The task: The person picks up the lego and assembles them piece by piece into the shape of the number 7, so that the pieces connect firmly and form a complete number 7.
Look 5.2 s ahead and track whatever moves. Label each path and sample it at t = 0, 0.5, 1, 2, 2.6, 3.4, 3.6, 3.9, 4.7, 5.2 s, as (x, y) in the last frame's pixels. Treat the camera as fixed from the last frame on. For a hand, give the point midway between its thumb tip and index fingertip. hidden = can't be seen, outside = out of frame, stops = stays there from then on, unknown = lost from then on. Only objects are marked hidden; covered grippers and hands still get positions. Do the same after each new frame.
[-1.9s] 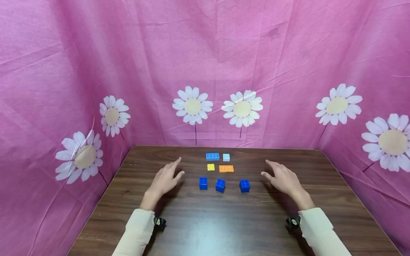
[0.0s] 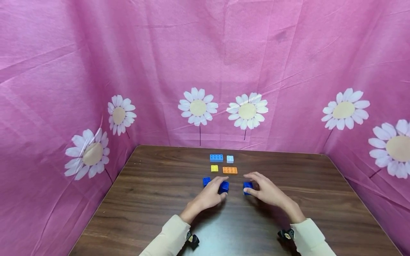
dark blue square lego brick: (224, 187) (229, 192) (230, 193) (230, 193) (230, 194) (230, 194) (230, 194) (230, 195) stops
dark blue square lego brick: (248, 188) (248, 188) (248, 188) (247, 186) (244, 184) (239, 183) (237, 183) (234, 186) (231, 189) (231, 189)
left hand: (232, 187) (236, 194) (237, 195) (236, 196) (236, 197) stops
right hand: (249, 184) (249, 189) (250, 191) (250, 189) (246, 186) (240, 185) (238, 186) (235, 189) (233, 192) (232, 191)

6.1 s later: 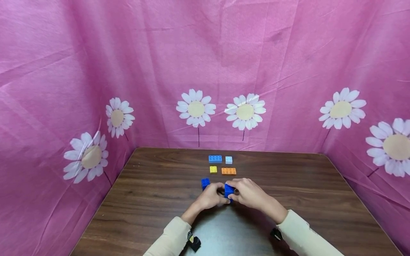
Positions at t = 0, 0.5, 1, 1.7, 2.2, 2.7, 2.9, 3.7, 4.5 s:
left hand: (235, 199) (234, 199) (234, 200) (234, 199) (234, 200) (234, 200) (234, 200) (220, 187) (210, 181)

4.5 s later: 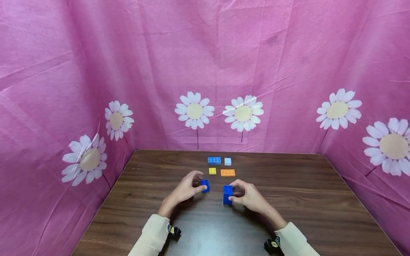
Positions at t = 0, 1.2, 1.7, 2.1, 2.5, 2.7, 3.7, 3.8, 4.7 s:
dark blue square lego brick: (205, 186) (205, 186) (205, 186) (207, 184) (211, 182) (214, 182) (227, 185) stops
left hand: (209, 183) (211, 186) (211, 186) (214, 183) (218, 182) (222, 182) (236, 186) stops

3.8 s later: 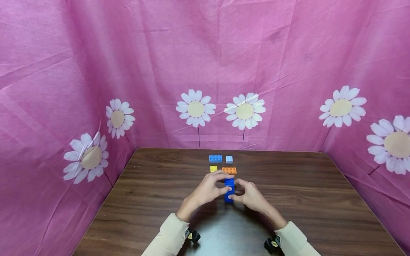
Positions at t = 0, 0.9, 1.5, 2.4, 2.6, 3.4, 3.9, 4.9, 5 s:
left hand: (238, 185) (238, 185) (238, 185) (239, 185) (240, 185) (233, 168) (238, 167) (239, 176) (239, 176)

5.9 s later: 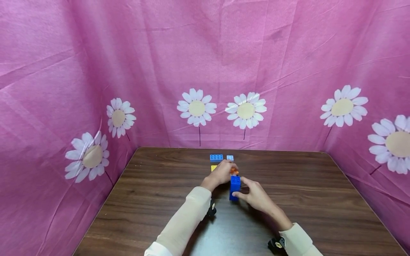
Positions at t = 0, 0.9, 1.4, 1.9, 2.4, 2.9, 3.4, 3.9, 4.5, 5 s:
flat orange lego plate: (234, 171) (232, 168) (229, 164) (230, 169) (231, 174) stops

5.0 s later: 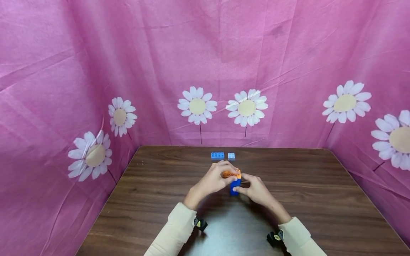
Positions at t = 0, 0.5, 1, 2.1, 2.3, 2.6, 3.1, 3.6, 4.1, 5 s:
dark blue square lego brick: (234, 193) (234, 192) (239, 191) (254, 183) stops
dark blue square lego brick: (235, 186) (235, 186) (240, 185) (255, 177) stops
dark blue square lego brick: (236, 181) (236, 181) (241, 180) (257, 171) stops
flat orange lego plate: (231, 174) (232, 173) (237, 172) (254, 164) stops
long sky-blue lego brick: (217, 156) (217, 156) (217, 156) (217, 156) (217, 156) (216, 155) (215, 158) (214, 159) (212, 158) (209, 158)
small yellow lego brick: hidden (215, 166) (215, 166) (215, 166) (215, 166) (215, 166) (215, 166) (215, 166) (215, 166) (218, 177)
left hand: (243, 179) (242, 174) (229, 166) (215, 158) (216, 157) (218, 157) (217, 162) (216, 159) (212, 158) (210, 156)
right hand: (239, 183) (239, 182) (245, 180) (260, 175) (261, 175) (263, 177) (253, 191) (233, 185) (223, 171) (220, 181)

